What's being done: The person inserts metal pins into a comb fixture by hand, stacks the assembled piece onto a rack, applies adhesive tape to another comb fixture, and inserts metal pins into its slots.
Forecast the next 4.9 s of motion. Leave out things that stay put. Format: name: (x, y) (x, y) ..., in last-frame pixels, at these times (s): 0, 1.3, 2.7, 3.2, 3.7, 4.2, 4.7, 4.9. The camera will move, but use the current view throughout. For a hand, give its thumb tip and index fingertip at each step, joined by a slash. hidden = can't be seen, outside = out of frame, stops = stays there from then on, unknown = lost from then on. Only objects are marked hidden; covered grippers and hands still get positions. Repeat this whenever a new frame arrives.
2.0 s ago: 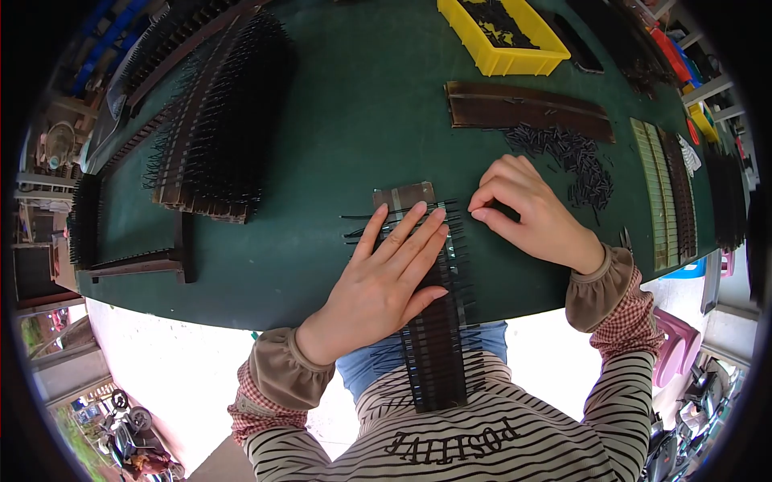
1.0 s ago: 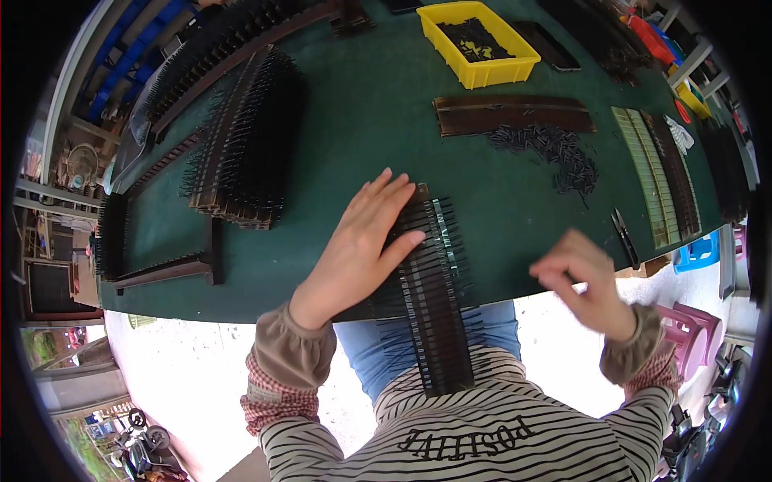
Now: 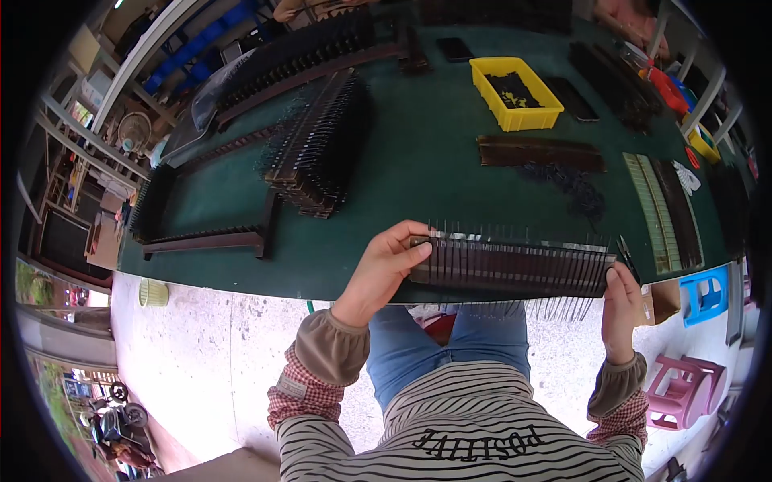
dark comb fixture with metal pins: (516, 265) (520, 278) (502, 278) (499, 277) (499, 279) (499, 277) (498, 279) (511, 261)
left hand: (428, 243)/(437, 227) (452, 311)/(469, 279) (456, 309)/(469, 280) (449, 310)/(469, 276) (453, 307)/(468, 280) (447, 311)/(470, 275) (449, 308)/(468, 281) (450, 308)/(475, 277)
right hand: (610, 274)/(603, 259) (619, 236)/(609, 228) (479, 301)/(483, 288) (485, 296)/(486, 283) (483, 297)/(485, 285) (489, 296)/(487, 279) (489, 298)/(480, 279) (533, 284)/(533, 252)

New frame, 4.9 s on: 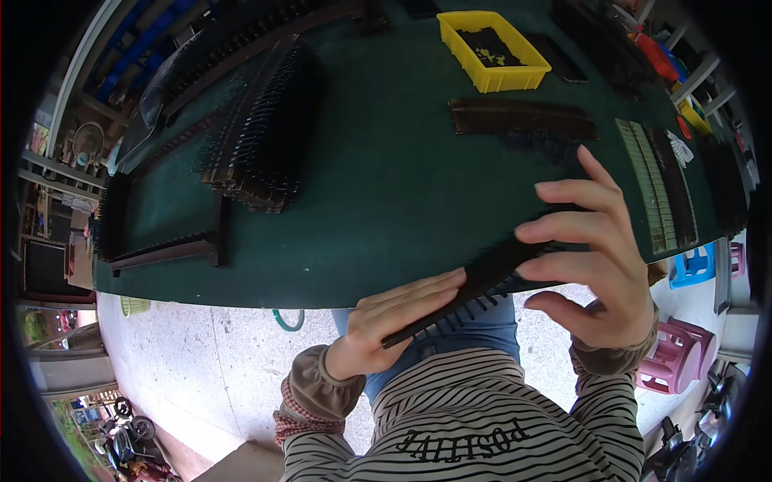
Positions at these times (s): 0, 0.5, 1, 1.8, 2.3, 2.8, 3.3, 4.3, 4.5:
dark comb fixture with metal pins: (501, 265) (527, 268) (518, 275) (504, 268) (500, 271) (500, 270) (499, 270) (450, 238) (451, 240)
left hand: (427, 322)/(456, 289) (428, 334)/(445, 304) (413, 336)/(449, 308) (418, 327)/(440, 290) (415, 329)/(444, 288) unknown
right hand: (530, 303)/(534, 272) (666, 214)/(646, 181) (628, 228)/(615, 211) (641, 213)/(637, 190) (493, 312)/(490, 298) (497, 299)/(492, 298) (495, 303)/(490, 297) (439, 332)/(414, 275) (437, 318)/(409, 257)

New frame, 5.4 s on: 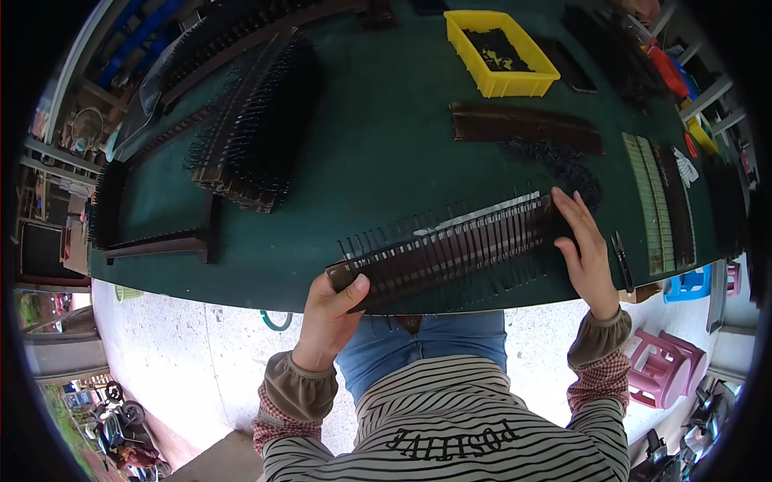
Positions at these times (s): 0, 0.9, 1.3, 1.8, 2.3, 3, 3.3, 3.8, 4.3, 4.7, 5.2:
dark comb fixture with metal pins: (452, 249) (444, 289) (418, 287) (402, 266) (369, 273) (384, 269) (411, 255) (411, 255) (439, 277) (435, 285) (436, 284)
left hand: (360, 275)/(377, 259) (337, 363)/(353, 315) (317, 357)/(324, 317) (309, 337)/(326, 307) (321, 318)/(338, 306) (325, 316)/(339, 295) (326, 319)/(342, 295) (312, 315)/(338, 290) (340, 355)/(351, 310) (335, 367)/(352, 322) (338, 361)/(350, 313)
right hand: (551, 241)/(557, 197) (560, 229)/(551, 210) (537, 224)/(528, 203) (538, 185)/(533, 160) (337, 309)/(296, 284) (412, 272)/(397, 235) (570, 172)/(569, 136) (573, 171)/(552, 153) (558, 198)/(549, 184) stops

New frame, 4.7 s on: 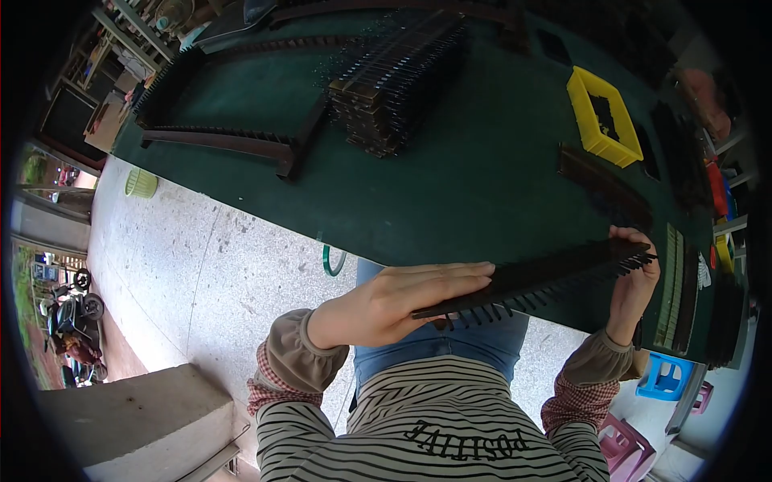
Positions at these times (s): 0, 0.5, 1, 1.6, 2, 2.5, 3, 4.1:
dark comb fixture with metal pins: (543, 275) (542, 275) (503, 242) (482, 247) (476, 246) (489, 249) (364, 168) (174, 83)
left hand: (451, 320)/(485, 280) (454, 315)/(480, 272) (395, 227)/(420, 219) (400, 232)/(418, 227) (400, 234)/(416, 229) (408, 241)/(421, 237) (229, 231)/(246, 206) (156, 107)/(157, 104)
right hand: (630, 252)/(628, 237) (630, 249)/(626, 235) (611, 240)/(605, 227) (505, 297)/(513, 237) (550, 283)/(565, 230) (588, 257)/(593, 228) (593, 252)/(594, 233) (582, 242)/(582, 225)

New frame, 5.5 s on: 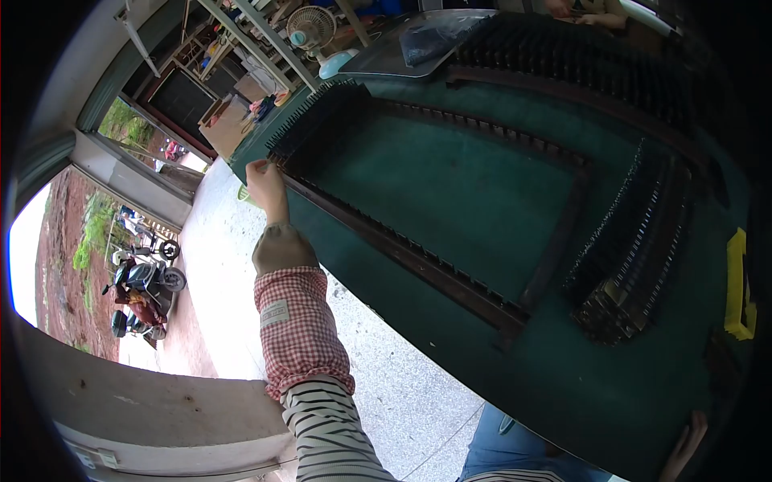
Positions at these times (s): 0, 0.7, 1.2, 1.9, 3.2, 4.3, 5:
dark comb fixture with metal pins: (639, 235) (639, 235) (657, 232) (633, 398) stops
roll of green adhesive tape: (507, 423) (507, 423) (507, 423) (507, 423) outside outside outside
left hand: (270, 162)/(264, 162) (605, 272)/(580, 300) (623, 282)/(607, 310) (579, 465)/(577, 469) outside outside outside
right hand: (689, 426)/(695, 411) (686, 431)/(693, 417) (681, 436)/(691, 423) (677, 437)/(687, 424) outside/(643, 463) (699, 334)/(698, 332) (691, 332)/(692, 329)

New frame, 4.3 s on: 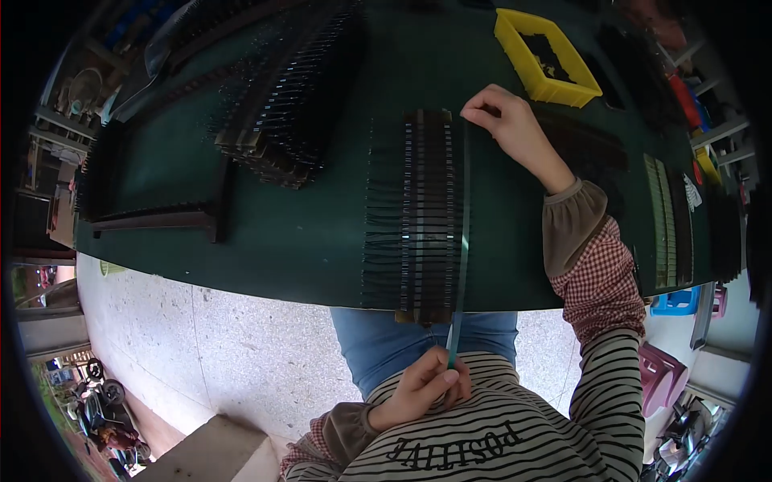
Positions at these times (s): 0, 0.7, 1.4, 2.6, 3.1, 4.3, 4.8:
small black snips: (637, 271) (637, 271) (637, 271) (637, 271) (637, 271) (634, 264) (469, 314)
left hand: (450, 371)/(460, 370) (453, 361)/(460, 359) (455, 361)/(461, 359) (447, 330)/(455, 345) (448, 325)/(450, 308) (448, 334)/(450, 331) (449, 338)/(451, 336)
right hand: (465, 111)/(469, 111) (455, 117)/(459, 115) (455, 116)/(459, 114) (455, 117)/(459, 115) (457, 118)/(459, 113) (635, 267)/(636, 256) (488, 328)/(478, 309)

